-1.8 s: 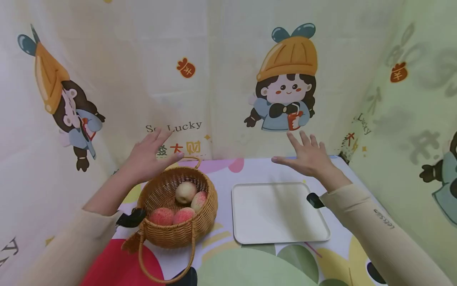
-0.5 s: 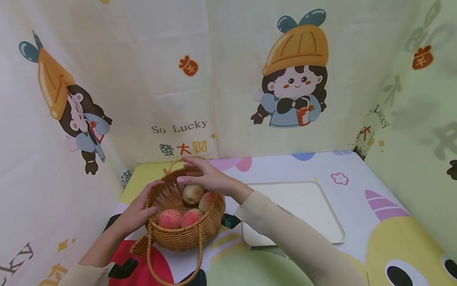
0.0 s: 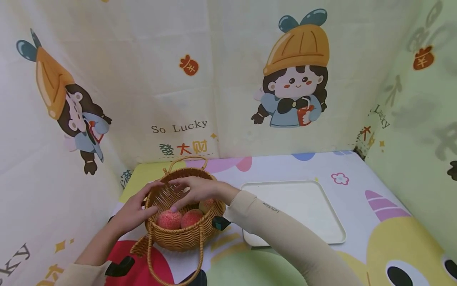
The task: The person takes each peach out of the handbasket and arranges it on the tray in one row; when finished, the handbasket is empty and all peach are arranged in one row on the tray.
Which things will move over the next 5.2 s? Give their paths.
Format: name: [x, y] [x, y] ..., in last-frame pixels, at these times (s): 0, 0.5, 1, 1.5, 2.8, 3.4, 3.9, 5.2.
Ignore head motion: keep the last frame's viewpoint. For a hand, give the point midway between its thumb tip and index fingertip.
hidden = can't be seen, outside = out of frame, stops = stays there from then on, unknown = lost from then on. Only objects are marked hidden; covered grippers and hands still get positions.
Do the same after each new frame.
pink peach: [192, 218] [189, 219] [186, 219] [197, 184] [256, 202] [256, 208] [252, 204] [252, 205]
right hand: [167, 198] [175, 219] [182, 222] [195, 182] [253, 201] [256, 211] [250, 207] [164, 197]

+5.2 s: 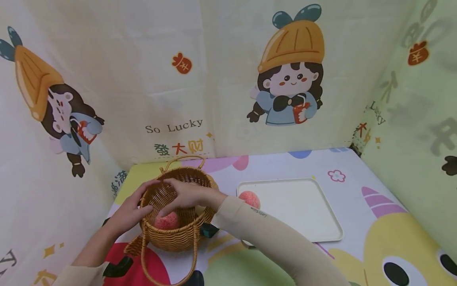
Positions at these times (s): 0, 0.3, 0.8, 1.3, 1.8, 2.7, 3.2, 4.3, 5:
pink peach: [166, 221] [165, 221] [168, 226] [167, 217] [186, 178] [267, 181] [272, 201] stops
right hand: [158, 197] [160, 218] [164, 231] [162, 217] [182, 173] [269, 171] [271, 193] [268, 195] [194, 175]

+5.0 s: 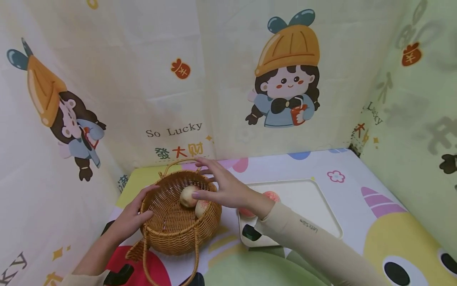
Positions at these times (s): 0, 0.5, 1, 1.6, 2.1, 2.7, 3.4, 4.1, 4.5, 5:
pink and cream peach: [189, 196] hidden hidden [180, 209] [173, 222] [169, 227] [174, 230] [171, 205] [209, 180] [272, 178]
right hand: [192, 176] [165, 187] [171, 195] [176, 208] [172, 224] [165, 219] [173, 234] [170, 206] [211, 182] [269, 180]

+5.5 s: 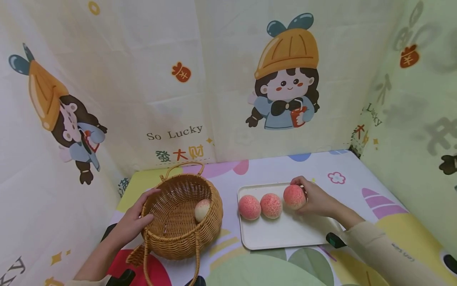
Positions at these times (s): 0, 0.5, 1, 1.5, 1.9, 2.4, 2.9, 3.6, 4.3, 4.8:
pink and cream peach: [203, 210] [203, 210] [203, 210] [203, 210] [203, 210] [203, 210] [203, 210] [190, 218] [177, 227] [175, 198]
right hand: [294, 201] [294, 207] [290, 207] [276, 188] [215, 191] [168, 182] [170, 201] [187, 223] [175, 229] [176, 200]

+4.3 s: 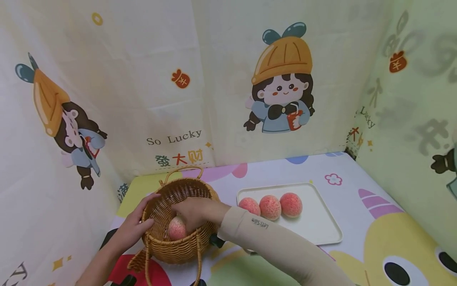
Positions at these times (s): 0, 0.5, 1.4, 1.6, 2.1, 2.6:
pink and cream peach: [178, 229] [176, 200] [288, 182] [311, 185] [314, 202] [313, 203]
right hand: [175, 231] [177, 202] [288, 182] [312, 185] [316, 202] [315, 204]

